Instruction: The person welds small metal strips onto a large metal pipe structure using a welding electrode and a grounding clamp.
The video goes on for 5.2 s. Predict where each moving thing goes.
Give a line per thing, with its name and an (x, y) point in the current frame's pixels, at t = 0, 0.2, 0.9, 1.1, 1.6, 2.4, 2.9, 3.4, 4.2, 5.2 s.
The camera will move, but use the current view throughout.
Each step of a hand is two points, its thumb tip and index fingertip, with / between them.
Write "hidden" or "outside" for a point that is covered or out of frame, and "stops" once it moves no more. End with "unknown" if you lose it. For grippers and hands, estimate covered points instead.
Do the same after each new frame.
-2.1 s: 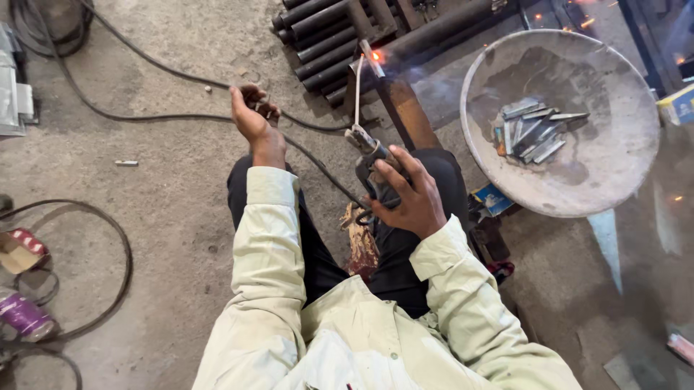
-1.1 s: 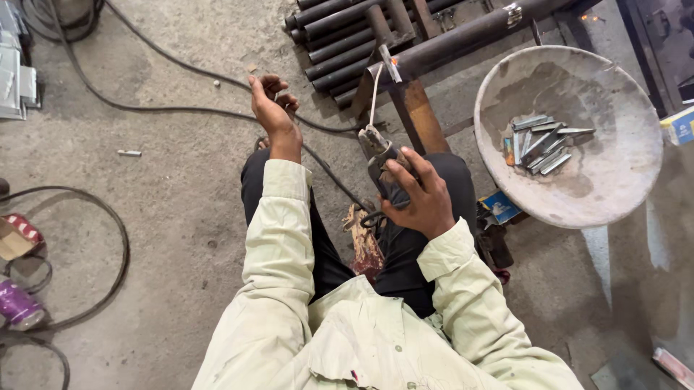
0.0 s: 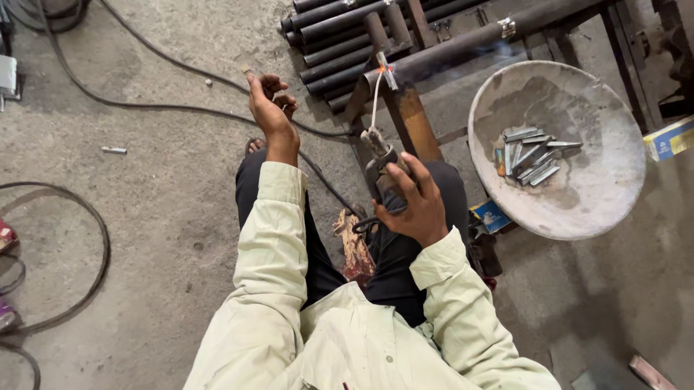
welding electrode holder with rod: (383, 168) (415, 153) (392, 169) (391, 170) (388, 170) (386, 176) (388, 170) stops
left hand: (247, 78)/(274, 80) (246, 77)/(274, 80) (250, 81)/(279, 81) (250, 81)/(278, 81) (251, 82)/(279, 83) (247, 84)/(276, 85) (253, 85)/(283, 87) stops
right hand: (377, 199)/(392, 167) (386, 194)/(431, 156) (381, 200)/(403, 167) (379, 202)/(401, 168) stops

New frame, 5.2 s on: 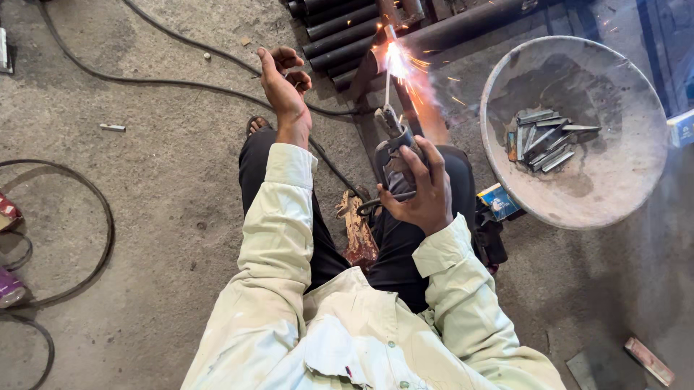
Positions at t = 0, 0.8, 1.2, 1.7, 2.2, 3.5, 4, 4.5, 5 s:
welding electrode holder with rod: (396, 147) (396, 149) (394, 150) (395, 151) (566, 216) (605, 285) (602, 282) (594, 268) (575, 272)
small silver metal strip: hidden hidden hidden hidden hidden hidden (568, 136) (614, 119) (401, 128)
left hand: (256, 51)/(289, 54) (262, 54)/(294, 57) (259, 43)/(292, 47) (257, 47)/(288, 53) (374, 95)/(378, 104) (571, 137)/(559, 135) (561, 150)/(567, 121) (605, 124)/(611, 115) (383, 134)/(384, 126)
right hand: (382, 184)/(406, 148) (385, 185)/(408, 151) (374, 188)/(401, 155) (378, 188)/(404, 153) (598, 249)/(577, 197) (625, 318)/(615, 268) (621, 316)/(612, 267) (615, 301)/(605, 255) (600, 298)/(591, 247)

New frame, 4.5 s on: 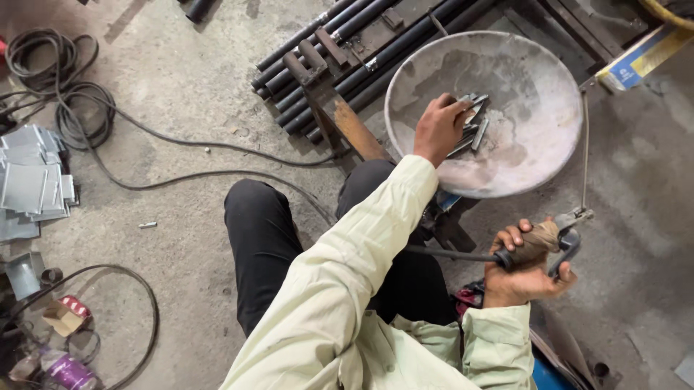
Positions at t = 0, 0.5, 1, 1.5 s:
welding electrode holder with rod: (540, 239) (488, 248) (354, 173) (333, 165)
small silver metal strip: (475, 104) (300, 181) (263, 177) (267, 166)
left hand: (470, 111)/(471, 102) (286, 191)/(288, 184) (256, 192)/(260, 190) (265, 176)/(265, 178)
right hand: (572, 266)/(549, 223) (511, 265)/(496, 219) (351, 195)/(352, 155) (340, 168)/(332, 147)

